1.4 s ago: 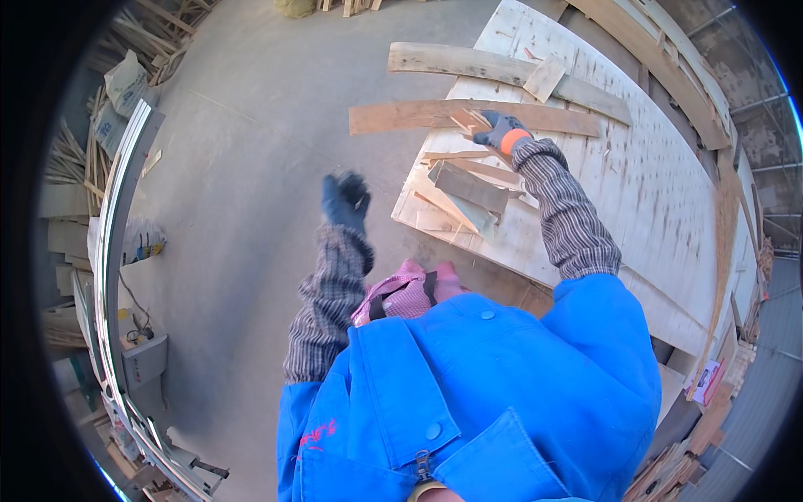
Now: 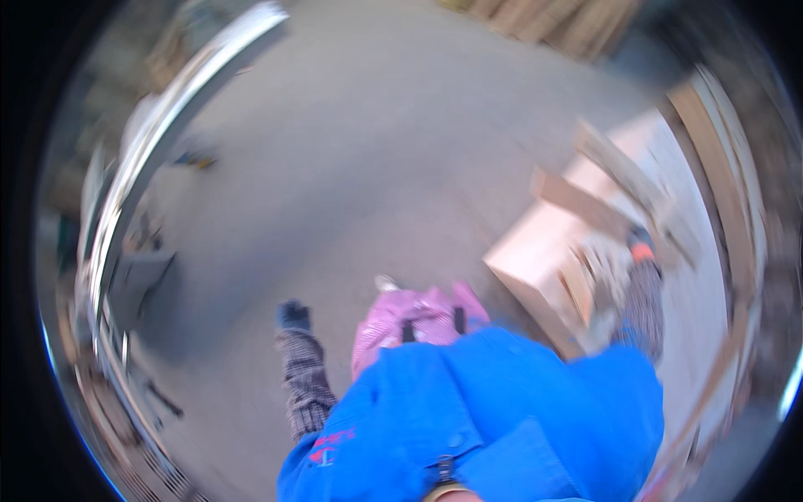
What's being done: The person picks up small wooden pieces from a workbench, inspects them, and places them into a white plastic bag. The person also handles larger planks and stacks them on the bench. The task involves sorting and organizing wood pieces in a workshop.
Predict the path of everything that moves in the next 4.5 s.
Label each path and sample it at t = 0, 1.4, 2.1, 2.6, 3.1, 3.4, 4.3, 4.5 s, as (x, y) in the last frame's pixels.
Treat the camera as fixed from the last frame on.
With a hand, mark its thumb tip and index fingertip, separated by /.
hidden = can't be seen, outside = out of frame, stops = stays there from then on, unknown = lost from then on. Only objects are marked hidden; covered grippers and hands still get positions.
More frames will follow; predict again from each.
long plywood strip with grey inner veneer: hidden (140, 144) (154, 155) (157, 158) (131, 174) (116, 191) (120, 175) (129, 158)
left hand: (279, 304)/(285, 304) (211, 330)/(215, 334) (130, 271)/(132, 271) (128, 264)/(129, 264) (112, 245)/(117, 246) (94, 233)/(98, 223) (81, 173)/(83, 165) (88, 148)/(88, 144)
right hand: (629, 231)/(629, 225) (173, 149)/(171, 139) (165, 151)/(159, 139) (165, 150)/(161, 139) (131, 164)/(133, 157) (115, 181)/(119, 178) (133, 171)/(136, 171) (133, 166)/(135, 165)

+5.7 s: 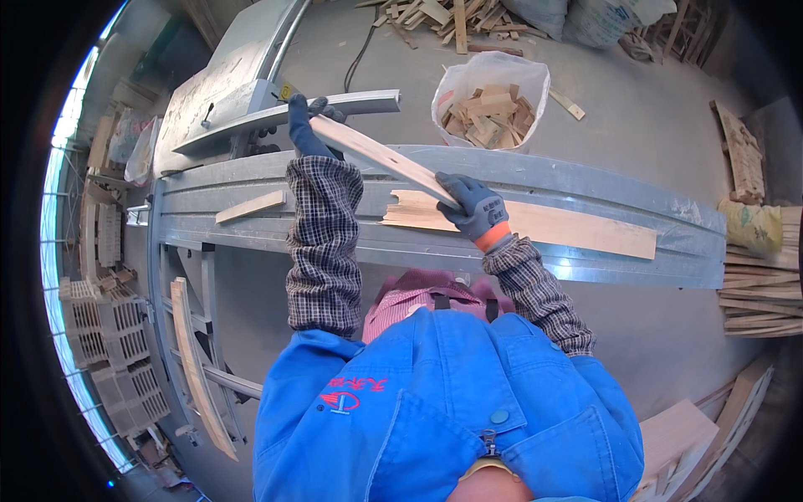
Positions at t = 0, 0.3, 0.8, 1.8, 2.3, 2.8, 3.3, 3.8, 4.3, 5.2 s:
long plywood strip with grey inner veneer: (527, 223) (527, 223) (527, 223) (456, 141) (498, 150) (485, 158) (454, 196) (445, 195) (424, 208) (322, 79)
short pale board with brown patch: (383, 157) (392, 173) (355, 200) (298, 217) stops
pale veneer strip with jagged end: hidden hidden hidden hidden (406, 73) (617, 107) (730, 222) (673, 224) (600, 228) (600, 228)
left hand: (294, 97)/(323, 100) (309, 117)/(322, 120) (280, 145)/(284, 148) (398, 160)/(413, 131) (408, 142)/(393, 115) (342, 158)/(351, 129) (286, 197)/(296, 187) (287, 196)/(297, 189) (292, 211)/(295, 209) (442, 184)/(417, 137)
right hand: (439, 210)/(444, 178) (438, 209)/(439, 197) (386, 232)/(392, 215) (435, 186)/(430, 129) (456, 89)/(450, 51) (687, 42)/(658, 20) (801, 259)/(792, 232) (626, 194)/(642, 162) (469, 238)/(472, 206) (250, 151)/(270, 97)

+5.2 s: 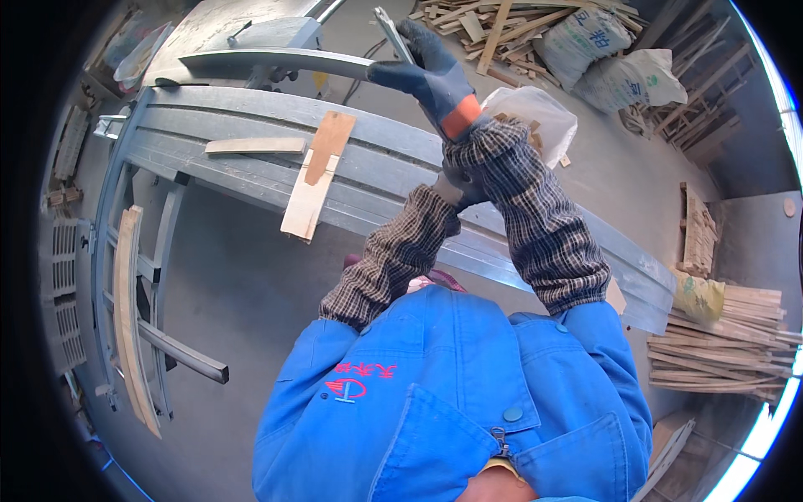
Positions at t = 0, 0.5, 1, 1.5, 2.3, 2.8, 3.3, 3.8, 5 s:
long plywood strip with grey inner veneer: (401, 45) (506, 87) (628, 175) (593, 256) (620, 236) (642, 210) (582, 199) (540, 235) (466, 207)
short white veneer piece: hidden (519, 218) (442, 164) (417, 170) (412, 228) stops
left hand: (502, 190)/(503, 142) (508, 180)/(488, 124) (404, 143)/(391, 132) (334, 134)/(344, 143) (349, 164)/(308, 153) (559, 246)/(566, 188) (522, 215)/(540, 174) (491, 266)/(495, 213) (410, 153)/(396, 120)
right hand: (372, 74)/(396, 34) (529, 22)/(529, 11) (738, 133)/(728, 117) (702, 288)/(695, 275) (724, 274)/(720, 253) (721, 240)/(713, 215) (677, 230)/(689, 236) (552, 250)/(549, 217) (464, 240)/(485, 200)

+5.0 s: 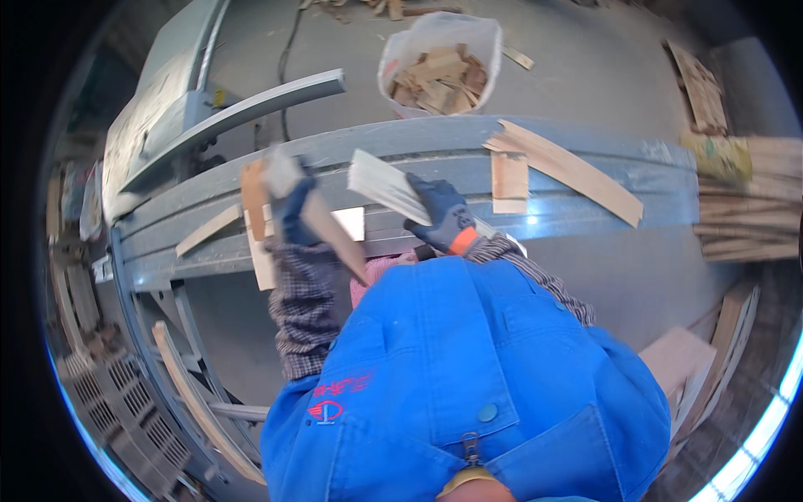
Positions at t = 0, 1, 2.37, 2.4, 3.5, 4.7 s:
long plywood strip with grey inner veneer: (395, 191) (427, 160) (490, 186) (490, 185) (415, 167) (337, 158)
left hand: (315, 168)/(289, 144) (371, 177)/(345, 143) (430, 183)/(431, 168) (422, 177)/(424, 163) (338, 216)/(339, 199) (257, 189)/(262, 169)
right hand: (408, 226)/(413, 174) (418, 188)/(419, 137) (573, 214)/(598, 199) (586, 224)/(605, 211) (596, 109)/(594, 98) (475, 69)/(466, 77)

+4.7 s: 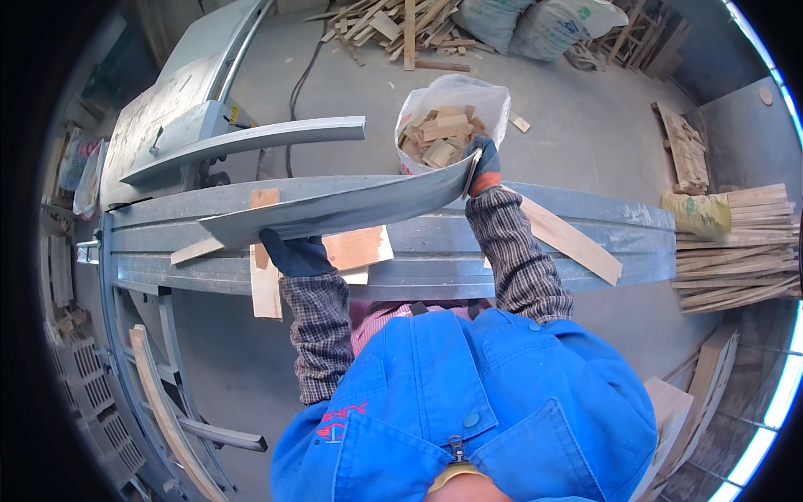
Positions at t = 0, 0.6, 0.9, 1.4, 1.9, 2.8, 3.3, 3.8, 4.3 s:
long plywood strip with grey inner veneer: (351, 207) (327, 288) (325, 255) (313, 237) (332, 182) (380, 187) (376, 189) (371, 101) (354, 180)
left hand: (274, 225)/(279, 206) (401, 213)/(389, 208) (408, 201)/(394, 196) (391, 197)/(380, 194) (420, 214)/(411, 211) (374, 197)/(378, 196) (357, 200)/(377, 192) (317, 213)/(316, 215) (371, 191)/(364, 188)
right hand: (481, 136)/(473, 143) (419, 148)/(417, 158) (439, 143)/(425, 148) (427, 150)/(411, 166) (425, 126)/(418, 123) (393, 188)/(383, 188) (387, 203)/(375, 192) (424, 161)/(411, 150) (369, 178)/(368, 184)

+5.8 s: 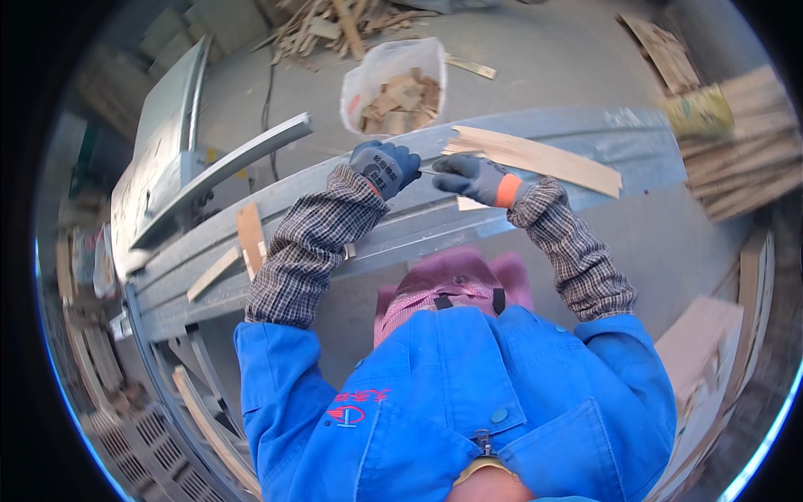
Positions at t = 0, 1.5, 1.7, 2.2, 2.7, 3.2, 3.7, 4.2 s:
long plywood strip with grey inner veneer: (423, 172) (647, 369) (656, 355) (685, 368) (699, 390) (702, 401) (708, 387) (703, 400)
left hand: (413, 174)/(405, 167) (674, 352)/(666, 355) (687, 355)/(680, 365) (701, 364)/(698, 361) (706, 394)/(705, 387) (705, 410)/(705, 408) (714, 393)/(716, 388) (710, 394)/(706, 401)
right hand: (435, 182)/(438, 169) (675, 371)/(672, 363) (682, 352)/(675, 352) (689, 369)/(691, 371) (699, 392)/(691, 395) (705, 410)/(698, 409) (698, 407)/(695, 409) (674, 416)/(672, 416)

